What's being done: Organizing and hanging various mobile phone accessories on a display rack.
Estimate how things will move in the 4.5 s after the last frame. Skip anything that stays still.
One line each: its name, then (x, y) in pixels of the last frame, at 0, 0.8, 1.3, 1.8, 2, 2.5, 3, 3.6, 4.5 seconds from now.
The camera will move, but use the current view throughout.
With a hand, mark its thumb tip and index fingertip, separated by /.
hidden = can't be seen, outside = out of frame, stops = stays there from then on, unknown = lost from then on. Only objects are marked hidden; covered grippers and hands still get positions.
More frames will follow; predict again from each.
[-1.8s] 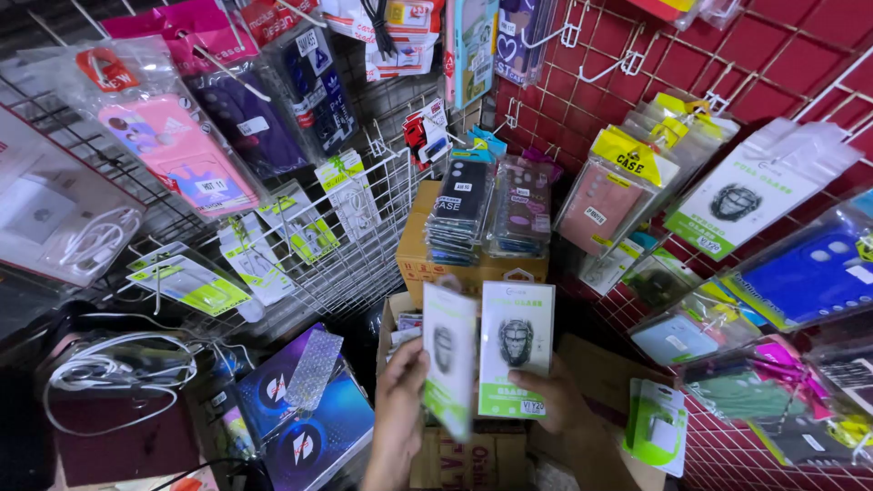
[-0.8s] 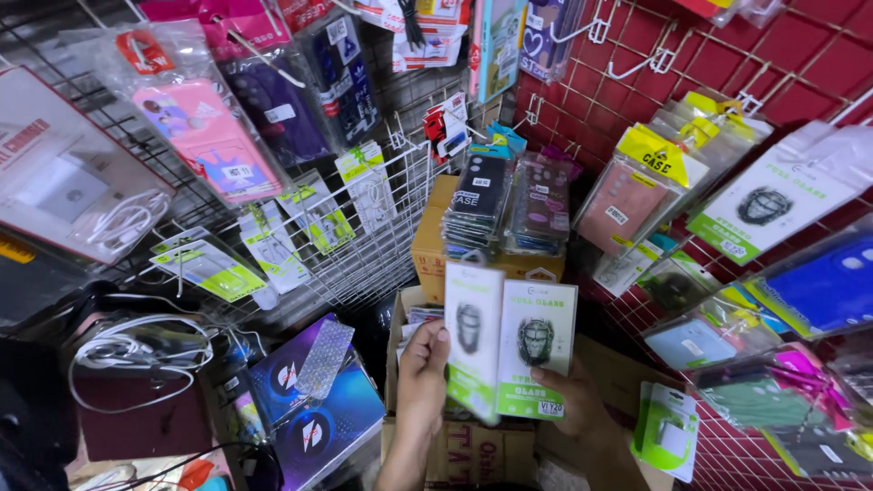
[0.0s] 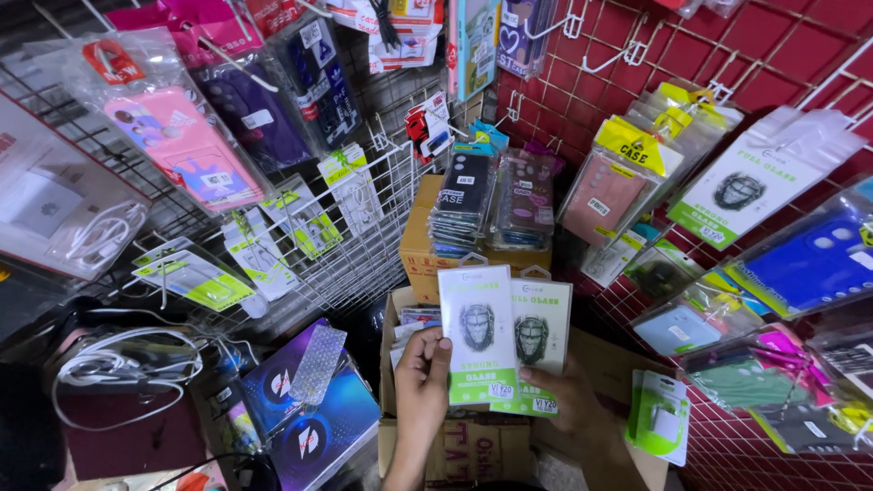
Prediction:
white and green screen protector pack: (477, 334) (704, 230) (724, 215) (746, 208) (743, 199) stops
white and green screen protector pack: (537, 346) (553, 398) (557, 395) (562, 389) (563, 386) (532, 358) (494, 359) stops
left hand: (446, 343)/(453, 336) (650, 213)/(656, 205) (673, 203)/(672, 195) (687, 214)/(684, 177) (663, 265)/(684, 229) (500, 339)/(496, 319) (463, 369)/(461, 346) (460, 368)/(458, 344) (466, 363)/(467, 340)
right hand: (524, 373)/(519, 348) (565, 425)/(555, 397) (569, 428)/(554, 393) (573, 413)/(556, 386) (575, 413)/(552, 388) (585, 347)/(526, 331) (536, 340)/(488, 343) (534, 339)/(489, 340) (543, 339)/(497, 340)

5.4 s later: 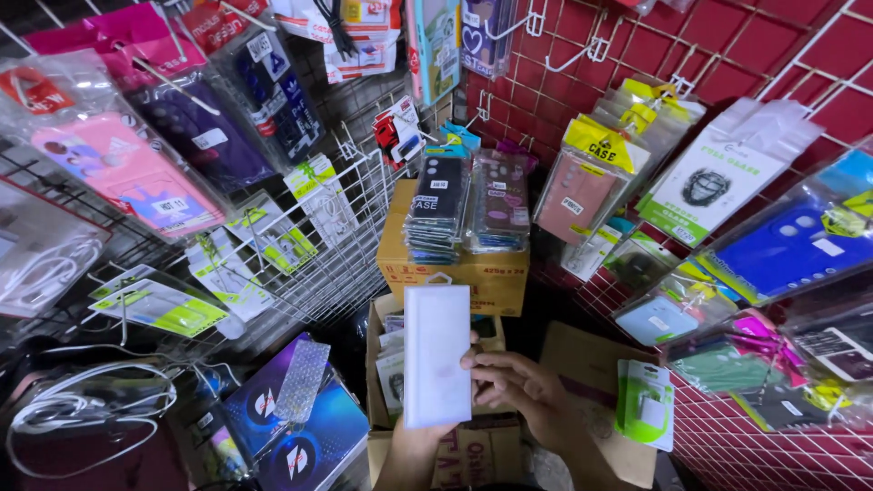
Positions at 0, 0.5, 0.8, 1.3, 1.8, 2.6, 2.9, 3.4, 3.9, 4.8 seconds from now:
white and green screen protector pack: (438, 355) (500, 326) (624, 246) (686, 221) (693, 205) (685, 199) stops
lilac phone case in clear bag: hidden hidden hidden hidden hidden (412, 339) (412, 339) (419, 332) (446, 354) (465, 342)
left hand: (432, 348)/(471, 340) (470, 306)/(482, 305) (588, 231)/(590, 214) (667, 199)/(667, 187) (661, 207)/(649, 182) (393, 404)/(396, 388) (398, 389)/(386, 355) (440, 367)/(436, 327) (444, 370)/(454, 354) (462, 324)/(456, 310)
right hand: (500, 381)/(480, 360) (514, 407)/(501, 391) (513, 428)/(503, 416) (538, 430)/(528, 411) (547, 437)/(538, 419) (476, 442)/(464, 429) (459, 435)/(458, 420) (463, 439)/(465, 423) (466, 433)/(465, 420) (512, 346)/(454, 357)

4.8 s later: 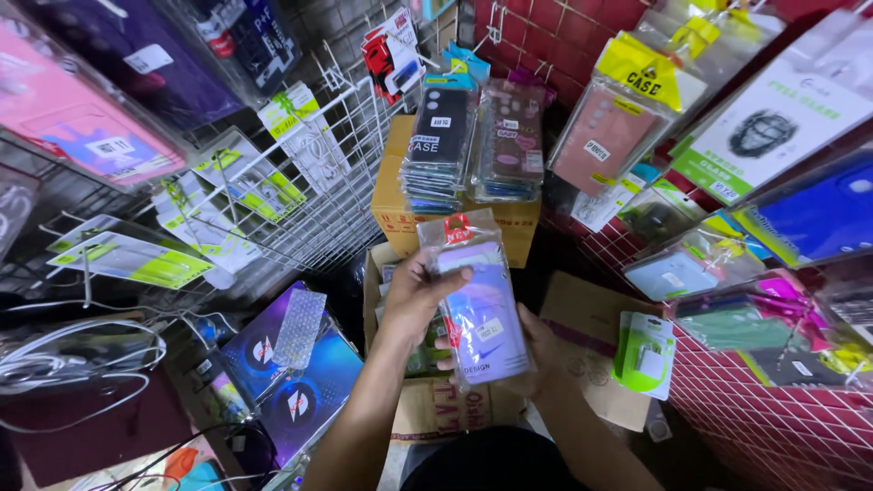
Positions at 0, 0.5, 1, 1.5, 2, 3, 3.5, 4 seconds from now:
lilac phone case in clear bag: (475, 303) (499, 276) (516, 265) (528, 260) (531, 260) (534, 265) (543, 273) (554, 299)
left hand: (468, 276)/(462, 260) (485, 301)/(479, 268) (486, 294)/(474, 258) (501, 333)/(491, 302) (510, 331)/(492, 314) (478, 346)/(477, 336) (471, 331)/(469, 317) (480, 342)/(478, 330)
right hand: (522, 301)/(457, 310) (506, 310)/(531, 260) (529, 294)/(514, 280) (534, 293)/(522, 278) (528, 294)/(521, 280) (536, 278)/(516, 264) (543, 296)/(527, 271) (592, 290)/(528, 253)

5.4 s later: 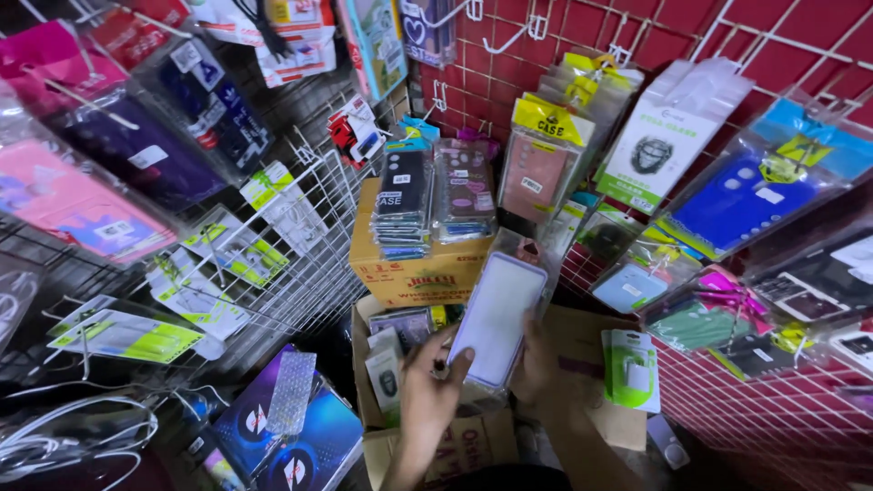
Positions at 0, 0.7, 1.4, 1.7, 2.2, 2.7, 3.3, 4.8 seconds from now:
lilac phone case in clear bag: (501, 314) (560, 356) (563, 369) (569, 368) (582, 360) (577, 366) (591, 357) (591, 357)
blue phone case in clear bag: (735, 199) (735, 199) (735, 199) (735, 199) (735, 199) (735, 199) (735, 199) (728, 216)
left hand: (469, 353)/(454, 326) (541, 360)/(542, 346) (555, 376)/(552, 365) (563, 373)/(555, 363) (578, 369)/(573, 354) (565, 368)/(565, 355) (567, 328)/(564, 323) (553, 361)/(550, 353)
right hand: (530, 313)/(497, 303) (583, 356)/(567, 346) (630, 447)/(625, 435) (638, 459)/(631, 448) (633, 452)/(627, 444) (626, 449)/(620, 439) (608, 402)/(603, 393) (700, 278)/(703, 271)

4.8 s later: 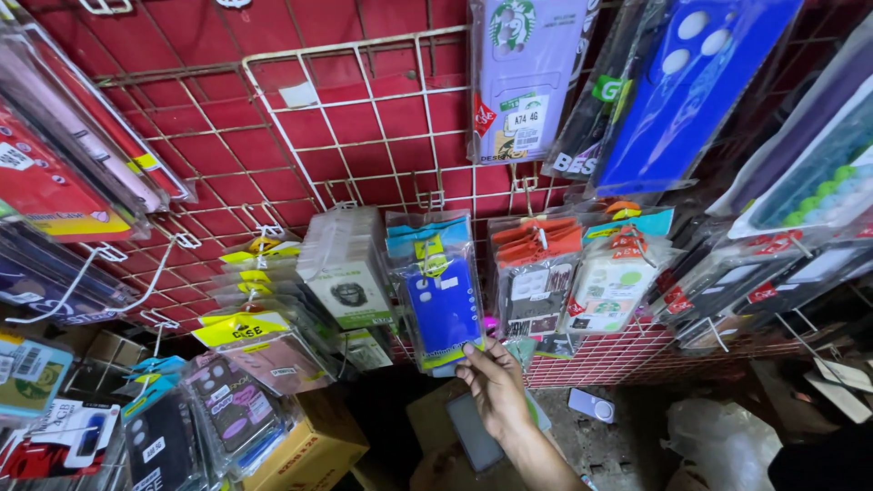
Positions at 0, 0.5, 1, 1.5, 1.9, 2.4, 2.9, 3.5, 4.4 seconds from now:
blue phone case in clear bag: (442, 308) (440, 300) (444, 308) (446, 326) (432, 363) (391, 377) (416, 349) (434, 342) (428, 283)
right hand: (472, 346)/(471, 338) (476, 343)/(475, 336) (482, 353)/(482, 348) (482, 381)/(485, 375) (484, 432)/(494, 405) outside/(460, 466) (469, 448)/(453, 417) (456, 396)/(448, 384) (472, 409)/(472, 376)

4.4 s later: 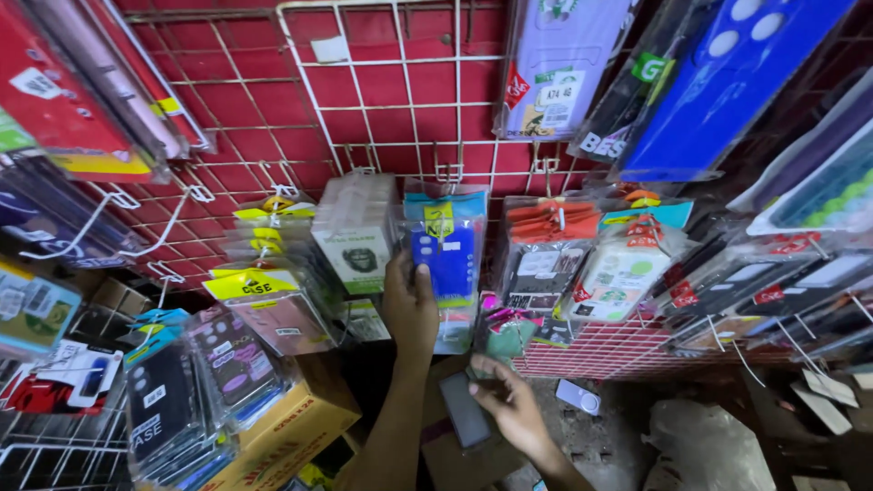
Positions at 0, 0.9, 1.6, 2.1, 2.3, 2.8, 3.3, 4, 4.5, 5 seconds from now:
white charger in green blister pack: (514, 386) (514, 386) (510, 393) (497, 381) (498, 380) (518, 396) (546, 411) (544, 405) (512, 426) (503, 418)
left hand: (423, 268)/(412, 250) (448, 284)/(441, 266) (478, 457)/(478, 450) (475, 481)/(476, 466) (474, 468)/(475, 455) (508, 423)/(499, 403) (527, 428)/(526, 394) (520, 396)/(561, 386) (484, 429)/(496, 405) (498, 432)/(489, 421)
right hand: (475, 388)/(477, 357) (504, 447)/(500, 428) (529, 436)/(532, 418) (501, 425)/(517, 385) (505, 423)/(516, 386) (508, 441)/(531, 407) (549, 454)/(560, 421) (521, 471)/(543, 464) (518, 485)/(535, 452) (522, 434)/(523, 427)

